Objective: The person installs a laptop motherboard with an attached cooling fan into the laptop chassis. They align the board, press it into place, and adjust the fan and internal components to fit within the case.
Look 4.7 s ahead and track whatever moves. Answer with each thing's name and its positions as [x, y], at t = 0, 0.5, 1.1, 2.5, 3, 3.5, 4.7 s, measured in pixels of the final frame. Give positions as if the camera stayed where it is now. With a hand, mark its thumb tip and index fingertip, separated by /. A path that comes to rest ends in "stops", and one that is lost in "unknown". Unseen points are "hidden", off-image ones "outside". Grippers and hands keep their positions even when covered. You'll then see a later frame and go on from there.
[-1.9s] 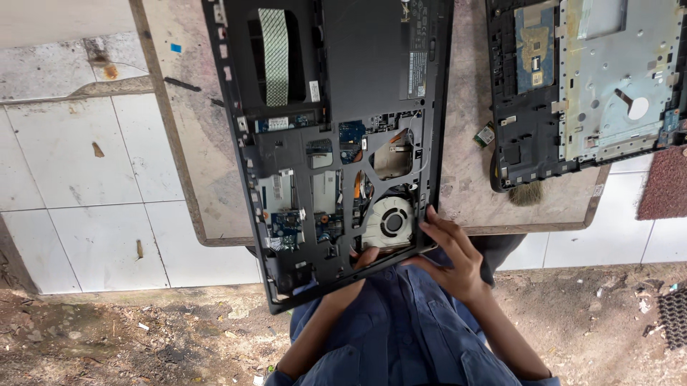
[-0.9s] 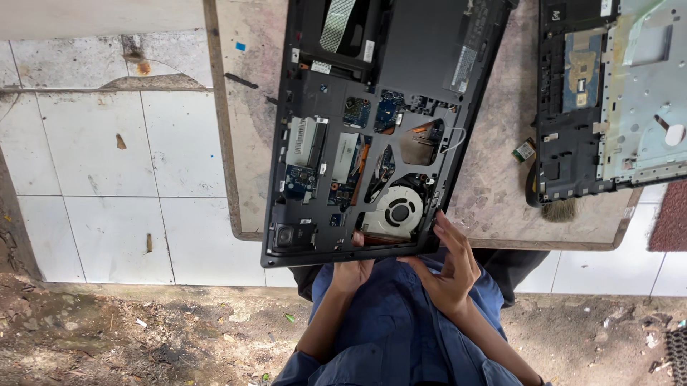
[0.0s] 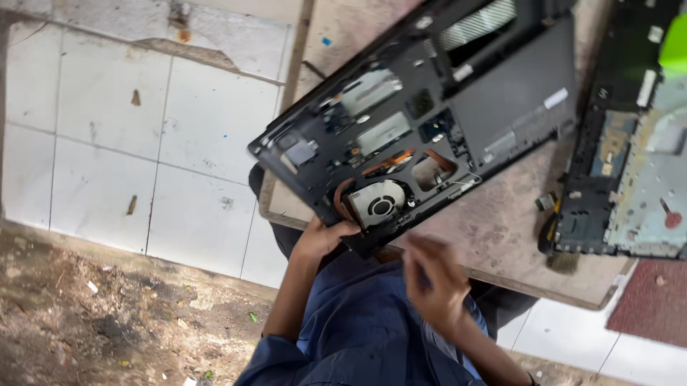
black laptop chassis: [435, 107] [453, 116] [466, 136] [467, 134] [465, 133] [458, 132] [457, 141]
blue motherboard with copper heat pipe: [386, 139] [393, 127] [406, 137] [411, 137] [413, 135] [408, 138] [408, 144]
silver cooling fan: [379, 205] [358, 190] [357, 200] [348, 200] [339, 195] [338, 202] [354, 204]
left hand: [364, 233]/[360, 201] [348, 203]/[335, 204] [301, 158]/[351, 170] [328, 157]/[343, 167] [330, 158]/[343, 162] [330, 157]/[341, 165] [346, 179]/[346, 163]
right hand: [403, 257]/[397, 247] [371, 189]/[369, 175] [375, 191]/[349, 178] [355, 180]/[344, 183] [348, 177]/[337, 178] [350, 179]/[338, 184] [361, 199]/[348, 191]

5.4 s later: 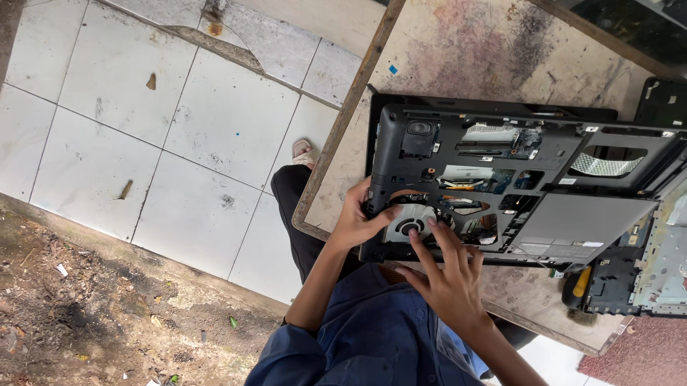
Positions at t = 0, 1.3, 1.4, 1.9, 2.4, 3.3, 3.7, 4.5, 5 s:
left hand: [403, 212]/[403, 193] [407, 224]/[404, 180] [408, 223]/[406, 182] [406, 218]/[403, 190] [381, 168]/[397, 178] [369, 179]/[382, 175] [373, 177]/[385, 179] [373, 178]/[385, 171] [374, 183]/[388, 174]
right hand: [400, 271]/[412, 239] [424, 255]/[438, 229] [423, 256]/[436, 232] [423, 263]/[441, 230] [425, 239]/[441, 225] [442, 237]/[442, 229] [436, 244]/[446, 232] [438, 232]/[440, 226] [443, 230]/[443, 223]

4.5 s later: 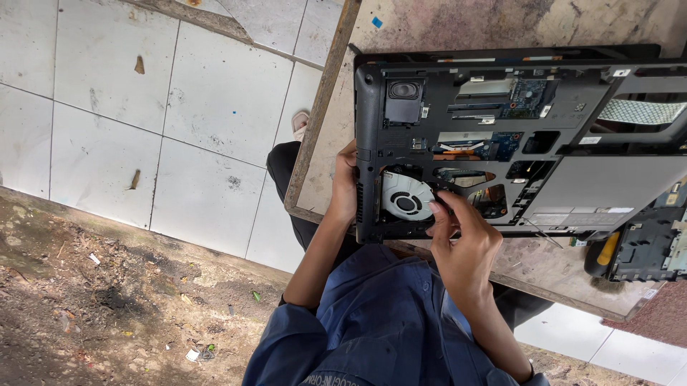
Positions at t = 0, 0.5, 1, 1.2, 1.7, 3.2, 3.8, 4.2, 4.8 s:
left hand: [363, 154]/[377, 144] [365, 159]/[379, 148] [369, 156]/[380, 146] [366, 153]/[375, 145] [367, 150]/[372, 144] [373, 135]/[374, 93] [355, 202]/[360, 181] [391, 213]/[381, 180] [388, 202]/[384, 187]

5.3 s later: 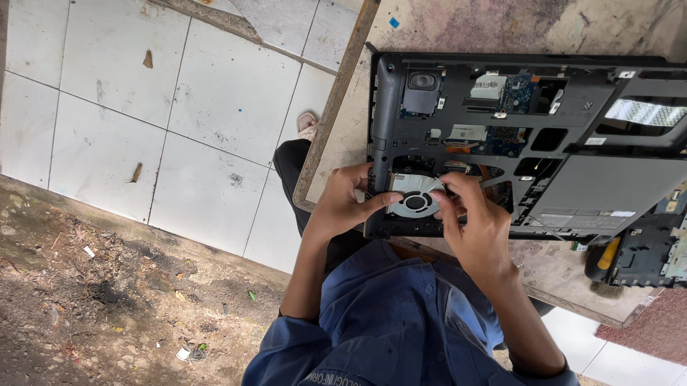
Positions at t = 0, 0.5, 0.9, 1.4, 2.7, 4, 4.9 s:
left hand: [399, 202]/[396, 191] [379, 194]/[381, 186] [392, 205]/[381, 178] [399, 184]/[392, 178] [387, 213]/[390, 199] [389, 215]/[381, 207] [393, 212]/[385, 198]
right hand: [438, 199]/[444, 191] [440, 199]/[439, 191] [444, 196]/[439, 189] [460, 200]/[445, 195] [423, 189]/[401, 179] [429, 190]/[398, 182] [412, 192]/[407, 180]

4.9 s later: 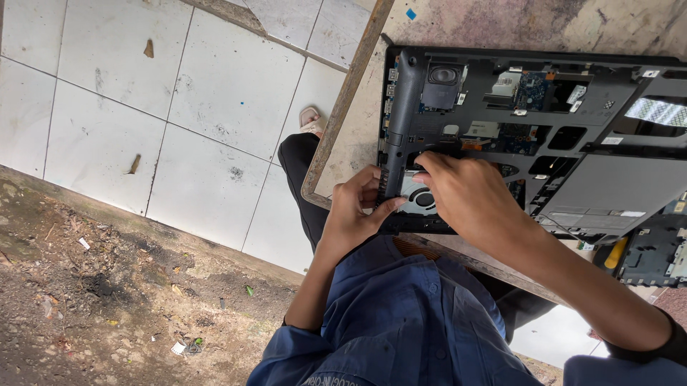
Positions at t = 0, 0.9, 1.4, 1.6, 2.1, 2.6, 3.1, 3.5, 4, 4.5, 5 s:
black laptop chassis: [558, 147] [553, 148] [556, 152] [555, 152] [556, 151] [555, 154] [555, 156] [555, 154] [557, 160] [553, 162] [551, 163]
blue motherboard with copper heat pipe: [498, 139] [492, 141] [495, 145] [494, 146] [494, 145] [494, 149] [495, 150] [494, 149] [496, 154] [495, 160] [491, 158]
silver cooling fan: [421, 196] [418, 200] [419, 201] [419, 203] [420, 202] [419, 204] [420, 206] [420, 206] [420, 209] stops
left hand: [405, 204]/[397, 189] [360, 179]/[368, 164] [366, 154]/[382, 152] [379, 154]/[397, 157] [378, 163]/[390, 155] [380, 166]/[395, 163] [403, 186]/[400, 161] [412, 194]/[400, 161] [407, 208]/[400, 170] [406, 210]/[396, 180] [414, 207]/[405, 177]
right hand: [425, 184]/[419, 172] [420, 189]/[411, 175] [423, 189]/[410, 173] [424, 190]/[411, 175] [425, 190]/[411, 178] [422, 193]/[411, 180] [429, 191]/[418, 184] [429, 192]/[418, 183] [425, 201]/[422, 192] [419, 209]/[423, 199] [638, 73]/[636, 60]

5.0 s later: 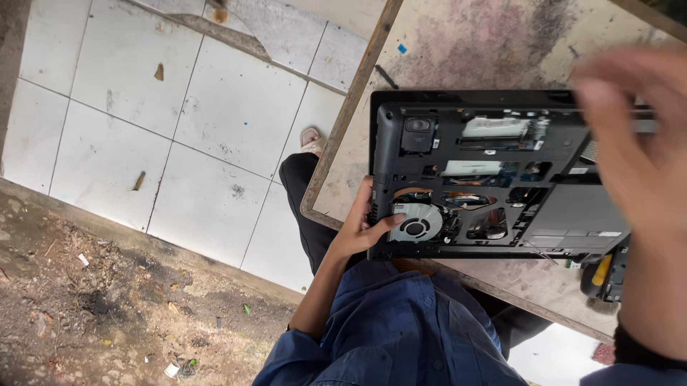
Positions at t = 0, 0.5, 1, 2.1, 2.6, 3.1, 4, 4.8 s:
black laptop chassis: [528, 180] [533, 184] [534, 183] [534, 186] [523, 177] [525, 176] [434, 165] [400, 155]
blue motherboard with copper heat pipe: [474, 176] [476, 176] [475, 176] [474, 180] [460, 176] [453, 173] [393, 161] [357, 160]
silver cooling fan: [414, 225] [415, 226] [416, 223] [417, 225] [415, 222] [415, 222] [362, 209] [341, 217]
small green plastic container: hidden hidden hidden outside outside outside outside [526, 265]
left hand: [404, 220]/[396, 192] [403, 220]/[395, 197] [405, 218]/[392, 193] [404, 221]/[392, 192] [406, 236]/[398, 185] [394, 233]/[389, 190] [339, 235]/[354, 221] [332, 237]/[338, 228]
right hand: [591, 102]/[590, 91] [480, 153]/[465, 114] [482, 130]/[474, 111] [409, 273]/[412, 248] [418, 263]/[413, 244] [426, 270]/[423, 252] outside [517, 282]/[563, 269]

